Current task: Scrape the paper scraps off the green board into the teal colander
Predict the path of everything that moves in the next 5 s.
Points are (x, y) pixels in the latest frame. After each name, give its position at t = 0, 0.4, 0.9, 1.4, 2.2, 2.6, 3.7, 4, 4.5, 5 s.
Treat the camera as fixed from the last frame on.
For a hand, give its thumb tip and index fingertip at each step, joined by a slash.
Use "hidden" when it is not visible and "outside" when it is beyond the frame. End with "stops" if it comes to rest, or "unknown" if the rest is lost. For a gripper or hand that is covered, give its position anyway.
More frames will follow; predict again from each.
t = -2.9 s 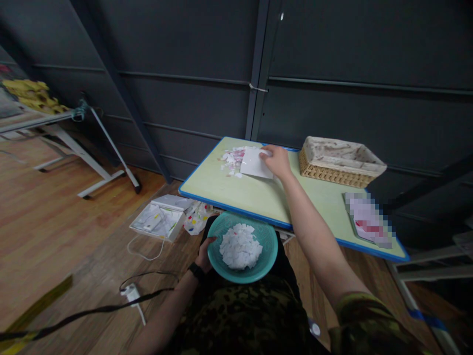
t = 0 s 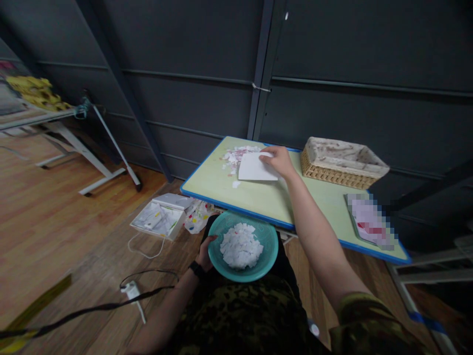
white plastic scraper: (256, 168) (254, 169) (252, 174) (264, 168) (259, 178) (259, 176) (260, 175) (259, 175) (269, 177) (263, 181)
small clump of white paper scraps: (236, 184) (236, 184) (234, 187) (246, 187) (241, 195) (239, 189) (241, 191) (241, 190) (246, 192) (247, 195)
left hand: (218, 238)/(226, 233) (218, 238)/(225, 234) (219, 238)/(225, 233) (218, 238)/(225, 234) (219, 237)/(223, 233) (214, 231)/(219, 227) (213, 229)/(218, 225) (213, 229)/(218, 225) (214, 229)/(217, 228) (214, 229)/(217, 229)
right hand: (261, 158)/(256, 155) (260, 159)/(255, 156) (257, 163)/(253, 161) (268, 160)/(265, 158) (259, 169)/(257, 165) (260, 166)/(258, 163) (261, 166)/(259, 164) (262, 165)/(260, 163) (270, 166)/(268, 164) (264, 171)/(261, 169)

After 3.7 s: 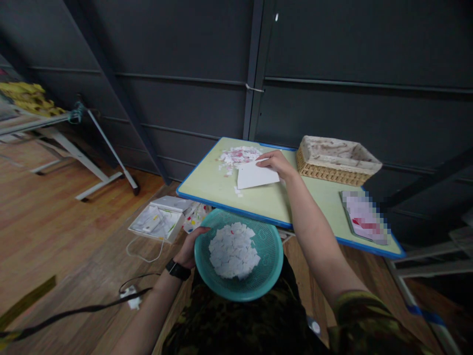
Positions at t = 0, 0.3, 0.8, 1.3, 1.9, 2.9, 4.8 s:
white plastic scraper: (256, 176) (255, 175) (265, 177) (260, 181) (267, 180) (271, 176) (254, 165)
small clump of white paper scraps: (238, 191) (238, 190) (243, 193) (243, 195) (248, 198) (249, 198) hidden
right hand: (257, 166)/(254, 164) (257, 165)/(256, 163) (265, 166)/(263, 163) (260, 171)/(257, 169) (264, 169)/(263, 167) (272, 165)/(271, 166) (265, 162)/(263, 158)

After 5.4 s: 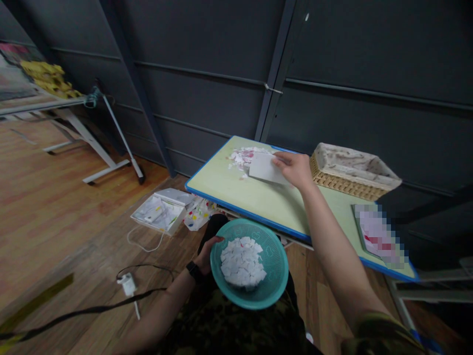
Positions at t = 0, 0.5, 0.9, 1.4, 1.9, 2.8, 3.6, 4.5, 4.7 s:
white plastic scraper: (266, 167) (264, 171) (269, 172) (279, 177) (280, 178) (280, 177) (279, 181) (281, 182) (279, 186)
small white paper scraps: (244, 176) (245, 179) (249, 179) (254, 186) (257, 190) (261, 191) (256, 194) (257, 202) (257, 203)
left hand: (224, 240)/(230, 240) (225, 243)/(230, 244) (229, 245)/(236, 244) (228, 243)/(232, 242) (220, 235)/(222, 236) stops
right hand: (274, 161)/(269, 157) (274, 164)/(270, 160) (278, 163)/(274, 160) (284, 164)/(281, 162) (283, 166)/(279, 165) (284, 165)/(281, 163) (283, 169)/(279, 167) (282, 169)/(280, 169) (281, 173)/(279, 173)

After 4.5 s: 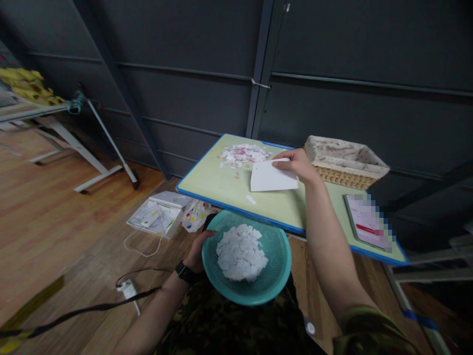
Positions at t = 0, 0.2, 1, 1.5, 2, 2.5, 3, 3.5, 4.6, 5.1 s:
white plastic scraper: (272, 177) (270, 181) (266, 185) (271, 187) (265, 184) (261, 169) (261, 169) (259, 167) (248, 167) (252, 170)
small white paper scraps: (251, 199) (250, 200) (248, 203) (248, 204) (245, 202) (243, 208) stops
right hand: (272, 165)/(271, 164) (271, 169)/(270, 168) (265, 174)/(264, 173) (267, 176)/(266, 175) (265, 174)/(264, 173) (267, 160)/(266, 159) (268, 160)/(269, 158) (265, 159)/(264, 156) (257, 165)/(255, 163) (259, 163)/(258, 162)

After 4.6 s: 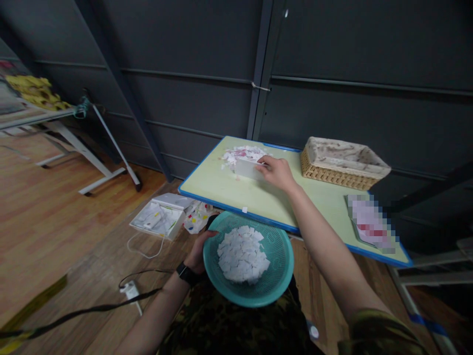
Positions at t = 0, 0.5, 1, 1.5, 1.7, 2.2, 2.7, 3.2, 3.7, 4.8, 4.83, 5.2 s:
white plastic scraper: (250, 169) (253, 171) (246, 182) (268, 178) (264, 178) (252, 199) (253, 171) (258, 159) (253, 158) (243, 156) (244, 157) (232, 161)
left hand: (219, 234)/(221, 236) (218, 234)/(221, 236) (219, 235)/(221, 237) (219, 234)/(222, 236) (218, 234)/(221, 237) (217, 232)/(220, 235) (217, 233)/(219, 235) (216, 234)/(220, 234) (218, 244)/(225, 241) stops
right hand: (258, 167)/(256, 164) (260, 165)/(260, 163) (250, 178)/(258, 174) (271, 174)/(280, 169) (270, 175)/(279, 169) (260, 195)/(268, 186) (260, 162)/(264, 163) (263, 157)/(267, 153) (261, 160)/(264, 160) (250, 157)/(253, 161) (250, 157)/(253, 161) (240, 161)/(243, 164)

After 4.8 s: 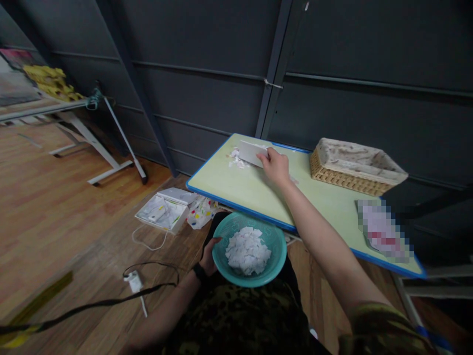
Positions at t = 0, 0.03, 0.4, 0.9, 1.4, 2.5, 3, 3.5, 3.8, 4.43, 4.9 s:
white plastic scraper: (252, 154) (252, 155) (240, 159) (241, 162) (242, 165) (252, 173) (248, 178) (243, 167) (261, 148) (265, 155) (266, 156)
teal colander: (249, 250) (249, 251) (249, 249) (249, 250) (249, 251) (238, 238) (239, 238) (240, 240) (241, 242) (246, 253) (244, 249)
left hand: (223, 239)/(232, 233) (223, 239)/(232, 233) (223, 239)/(232, 233) (223, 239)/(232, 233) (223, 238)/(230, 234) (210, 220)/(215, 221) (210, 220)/(215, 220) (211, 221)/(215, 221) (213, 223)/(216, 224) (221, 237)/(226, 234) (219, 239)/(224, 235)
right hand: (259, 155)/(261, 159) (259, 155)/(261, 159) (249, 159)/(251, 162) (249, 162)/(253, 165) (250, 161)/(256, 166) (259, 174)/(265, 172) (256, 180)/(260, 177) (252, 166)/(255, 165) (268, 143)/(270, 149) (275, 149)/(276, 155) (272, 151)/(273, 156)

